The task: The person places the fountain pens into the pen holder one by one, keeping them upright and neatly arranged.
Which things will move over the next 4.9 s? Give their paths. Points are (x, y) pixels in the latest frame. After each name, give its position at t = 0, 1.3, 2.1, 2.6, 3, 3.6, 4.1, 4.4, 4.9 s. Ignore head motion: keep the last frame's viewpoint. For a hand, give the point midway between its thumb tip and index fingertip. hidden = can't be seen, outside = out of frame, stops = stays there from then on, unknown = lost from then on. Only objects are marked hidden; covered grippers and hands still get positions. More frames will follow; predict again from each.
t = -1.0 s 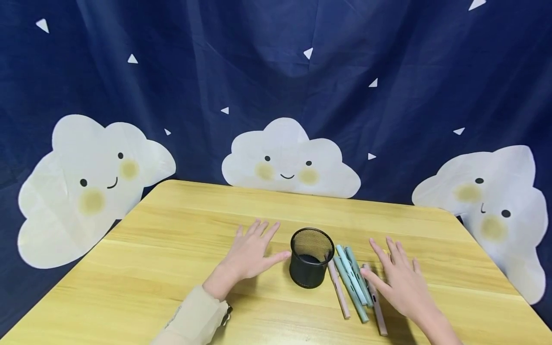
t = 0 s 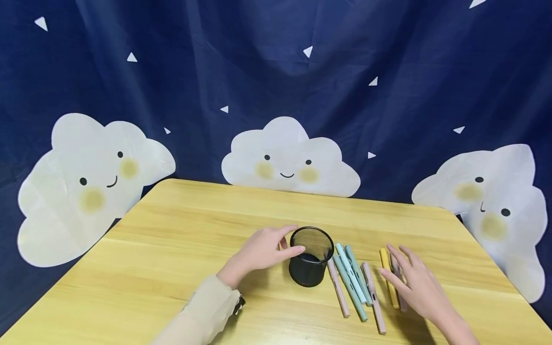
pale pink fountain pen: (398, 280) (398, 280) (398, 280) (398, 280) (398, 281) (403, 285) (408, 286) (406, 284) (401, 274)
right hand: (384, 257) (394, 259) (395, 262) (394, 263) (393, 265) (394, 269) (399, 269) (398, 267) (397, 255)

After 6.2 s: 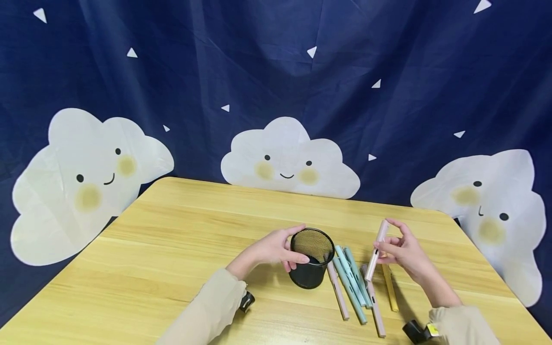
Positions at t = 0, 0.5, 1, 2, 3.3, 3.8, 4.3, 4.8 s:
pale pink fountain pen: (377, 251) (365, 243) (356, 236) (332, 238) (321, 255) (312, 253) stops
right hand: (380, 233) (371, 225) (365, 219) (344, 221) (327, 231) (331, 231) (341, 234) (353, 241)

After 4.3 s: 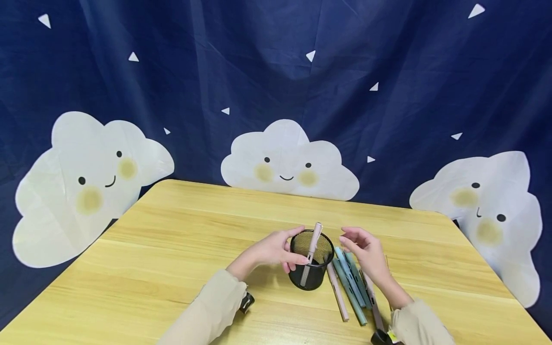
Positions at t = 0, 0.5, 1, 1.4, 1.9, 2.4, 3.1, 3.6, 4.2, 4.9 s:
right hand: (340, 235) (352, 241) (362, 246) (370, 248) (380, 253) (383, 256) (386, 259) (382, 260) (382, 264) (383, 267)

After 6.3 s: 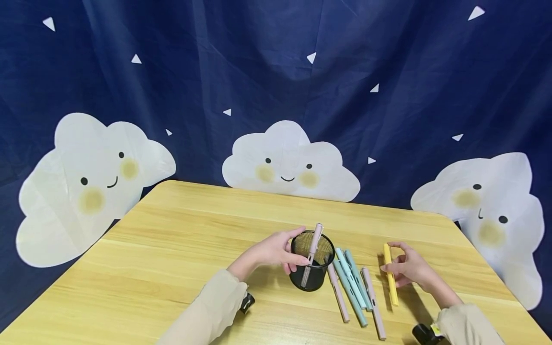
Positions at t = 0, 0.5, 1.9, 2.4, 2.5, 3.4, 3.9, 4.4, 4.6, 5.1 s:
yellow fountain pen: (391, 274) (389, 266) (370, 238) (360, 232) (359, 231) (340, 232) (333, 236) (327, 243) (325, 246) (321, 253)
right hand: (385, 257) (384, 249) (373, 221) (367, 216) (365, 216) (351, 214) (344, 218) (333, 224) (331, 226) (328, 231)

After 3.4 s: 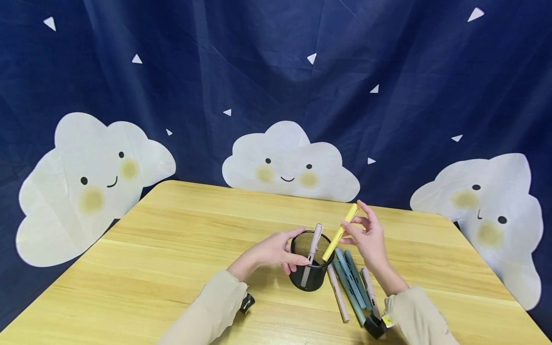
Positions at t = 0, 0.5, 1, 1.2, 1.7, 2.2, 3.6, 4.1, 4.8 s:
yellow fountain pen: (340, 232) (333, 236) (327, 243) (325, 246) (321, 253) (316, 256) stops
right hand: (351, 215) (344, 218) (333, 224) (331, 226) (328, 230) (329, 231) (353, 244) (361, 250) (366, 261)

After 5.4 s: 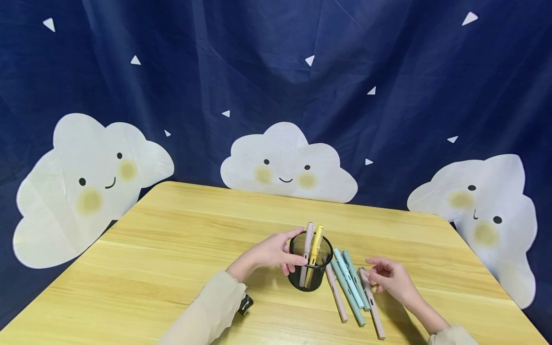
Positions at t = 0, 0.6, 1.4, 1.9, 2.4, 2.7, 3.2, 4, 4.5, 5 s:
right hand: (367, 269) (363, 279) (364, 283) (364, 284) (364, 284) (364, 284) (366, 286) (368, 286) (369, 281) (369, 276)

